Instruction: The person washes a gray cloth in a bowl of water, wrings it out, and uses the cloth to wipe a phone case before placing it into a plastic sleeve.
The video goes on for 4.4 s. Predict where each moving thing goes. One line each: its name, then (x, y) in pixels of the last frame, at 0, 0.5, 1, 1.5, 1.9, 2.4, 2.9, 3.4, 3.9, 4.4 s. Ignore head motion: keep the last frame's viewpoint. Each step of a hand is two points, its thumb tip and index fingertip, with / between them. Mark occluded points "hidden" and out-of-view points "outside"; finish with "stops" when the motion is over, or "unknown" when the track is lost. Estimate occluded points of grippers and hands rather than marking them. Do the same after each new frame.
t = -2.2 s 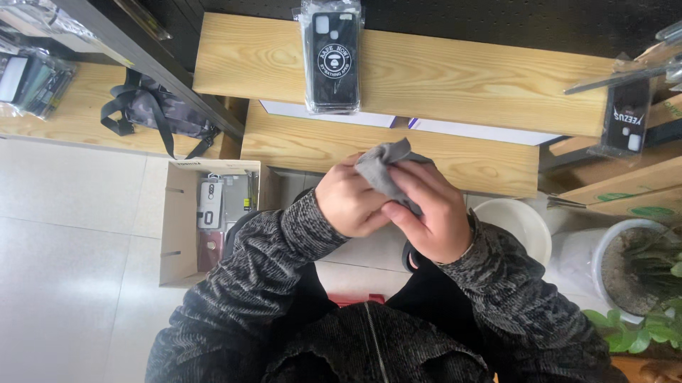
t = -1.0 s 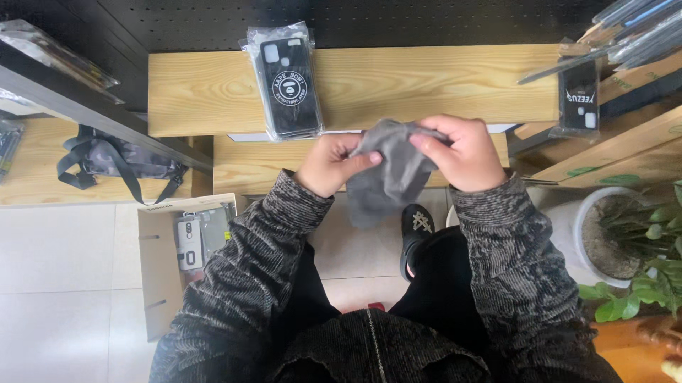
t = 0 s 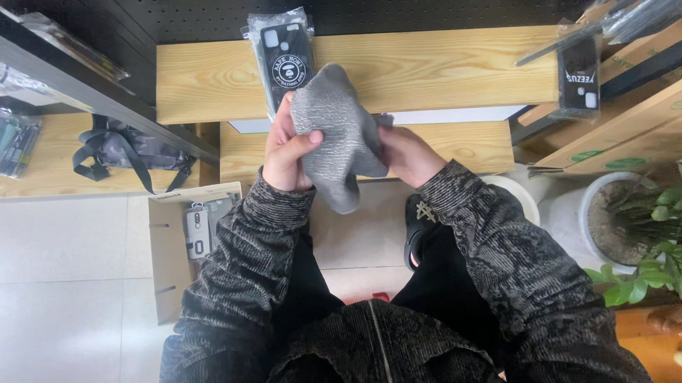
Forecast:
gray cloth: (339, 136) (356, 136) (387, 110) (414, 91) (445, 130) (434, 136) (396, 143) (409, 155) (378, 97) (371, 114)
left hand: (323, 133)/(307, 105) (303, 109)/(283, 92) (321, 111)/(314, 95) (321, 98)/(311, 86) (336, 109)/(337, 90) (389, 191)/(377, 164) (337, 119)/(332, 119) (312, 82)/(367, 118) (326, 107)/(304, 84) (306, 116)/(295, 109)
right hand: (378, 126)/(363, 126) (427, 114)/(434, 85) (449, 119)/(468, 68) (481, 100)/(519, 55) (471, 96)/(479, 92) (481, 97)/(478, 96) (473, 121)/(473, 115) (473, 120)/(476, 107) (460, 95)/(469, 72) (450, 97)/(449, 89)

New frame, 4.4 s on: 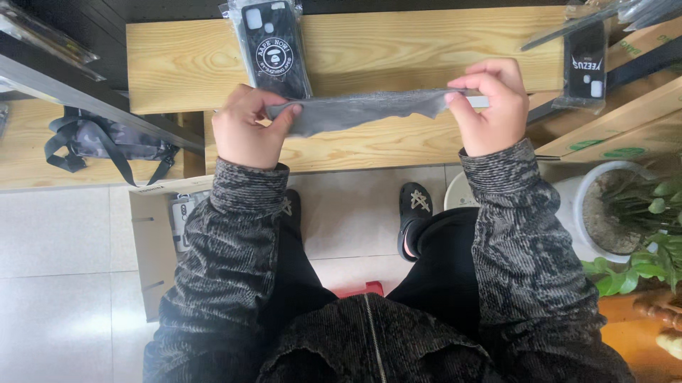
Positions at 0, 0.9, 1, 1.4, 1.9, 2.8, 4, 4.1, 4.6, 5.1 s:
gray cloth: (368, 109) (344, 134) (333, 129) (346, 141) (343, 144) (362, 143) (334, 136) (336, 140) (339, 122) (354, 113)
left hand: (297, 109)/(284, 102) (327, 126)/(320, 124) (314, 121)/(307, 117) (325, 139)/(310, 129) (336, 133)/(311, 129) (374, 149)/(364, 116) (269, 106)/(264, 103) (265, 105)/(260, 103) (245, 93)/(242, 89) (246, 93)/(244, 88)
right hand: (454, 90)/(453, 82) (371, 139)/(369, 131) (376, 134)/(374, 123) (382, 132)/(380, 114) (361, 162)/(361, 138) (380, 138)/(381, 116) (384, 138)/(391, 133) (382, 141)/(388, 133) (409, 122)/(420, 118) (448, 105)/(452, 94)

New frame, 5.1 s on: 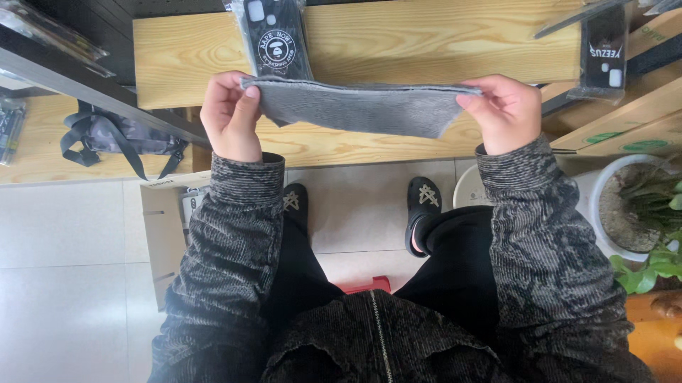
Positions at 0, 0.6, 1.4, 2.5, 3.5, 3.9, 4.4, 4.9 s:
gray cloth: (360, 106) (379, 92) (380, 108) (420, 96) (419, 82) (415, 59) (410, 54) (413, 59)
left hand: (251, 86)/(249, 82) (271, 87)/(266, 80) (277, 85)/(274, 82) (334, 60)/(333, 61) (332, 44)/(336, 40) (335, 27)/(335, 23) (397, 82)/(384, 47) (398, 95)/(378, 47)
right hand: (458, 97)/(461, 86) (484, 86)/(489, 68) (480, 93)/(490, 75) (513, 68)/(514, 63) (505, 63)/(510, 55) (484, 25)/(485, 17) (400, 75)/(400, 45) (449, 101)/(463, 55)

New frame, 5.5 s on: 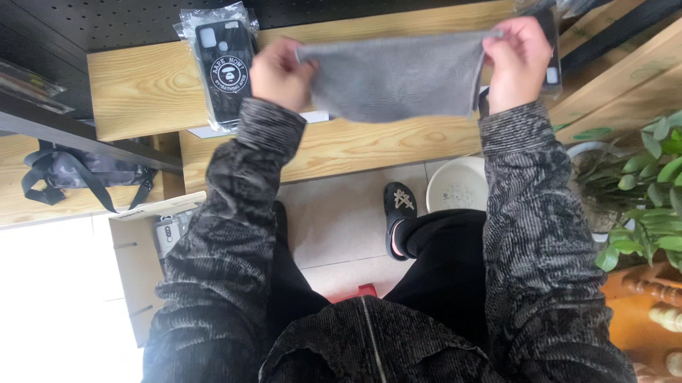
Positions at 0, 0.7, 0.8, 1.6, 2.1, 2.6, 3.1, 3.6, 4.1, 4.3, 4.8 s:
gray cloth: (394, 77) (358, 74) (353, 78) (312, 99) (316, 98) (329, 61) (328, 103) (323, 105) (323, 103) (319, 99) (316, 91)
left hand: (309, 68)/(312, 61) (284, 42)/(271, 52) (277, 41)/(268, 51) (228, 83)/(210, 72) (237, 88)/(240, 84) (252, 89)/(233, 55) (241, 86)/(235, 66) (239, 82)/(244, 83) (237, 82)/(234, 83) (229, 77)/(229, 80) (220, 73)/(222, 67)
right hand: (483, 45)/(490, 38) (448, 45)/(450, 44) (434, 52)/(436, 42) (385, 62)/(390, 33) (393, 76)/(393, 50) (418, 70)/(429, 38) (416, 56)/(414, 46) (420, 60)/(419, 48) (422, 69)/(424, 62) (412, 62)/(423, 62) (410, 66)/(419, 58)

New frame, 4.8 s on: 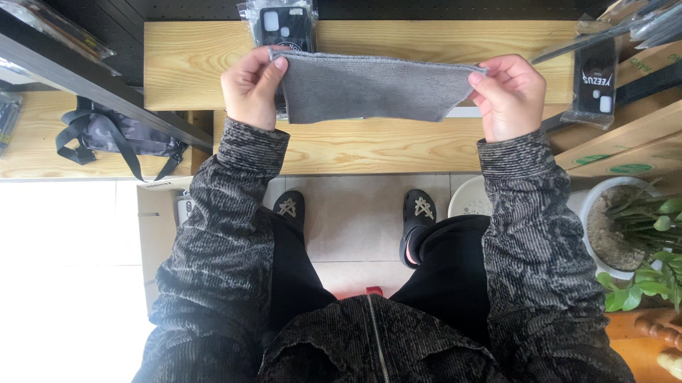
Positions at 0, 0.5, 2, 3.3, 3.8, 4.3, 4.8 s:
gray cloth: (373, 88) (382, 88) (373, 141) (368, 145) (350, 145) (385, 160) (360, 149)
left hand: (283, 58)/(286, 52) (272, 59)/(274, 64) (375, 149)/(367, 139) (348, 152)/(355, 147) (320, 133)/(327, 126) (354, 174)/(360, 153) (351, 131)/(345, 135)
right hand: (471, 75)/(483, 69) (494, 71)/(505, 66) (381, 150)/(385, 145) (379, 154)/(389, 133) (386, 147)/(395, 148) (405, 143)/(410, 118) (393, 162)/(393, 148)

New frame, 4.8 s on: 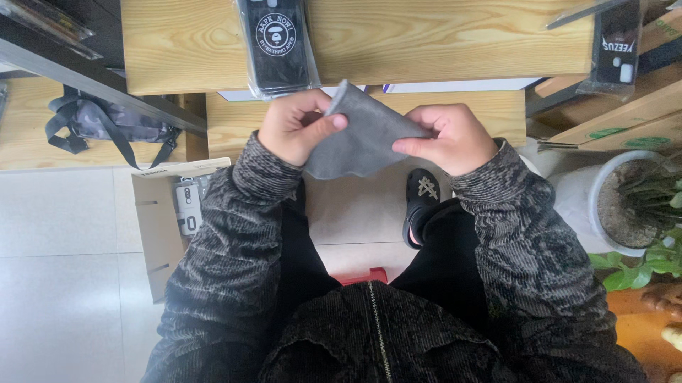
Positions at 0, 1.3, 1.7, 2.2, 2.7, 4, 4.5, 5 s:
gray cloth: (360, 134) (376, 131) (373, 139) (381, 179) (375, 154) (407, 119) (434, 73) (392, 100)
black AAPE phone case in plastic sleeve: (275, 35) (275, 35) (275, 35) (275, 35) (277, 35) (362, 96) (365, 115) (371, 173)
left hand: (349, 115)/(343, 119) (331, 122)/(323, 104) (343, 129)/(340, 116) (386, 184)/(374, 176) (315, 66)/(289, 46) (362, 141)/(320, 78) (362, 137)/(349, 87) (358, 138)/(387, 105)
right hand: (395, 147)/(396, 132) (409, 128)/(413, 106) (411, 122)/(408, 112) (406, 180)/(398, 158) (381, 137)/(372, 141) (402, 93)/(397, 94) (424, 94)/(428, 81) (358, 157)/(365, 86)

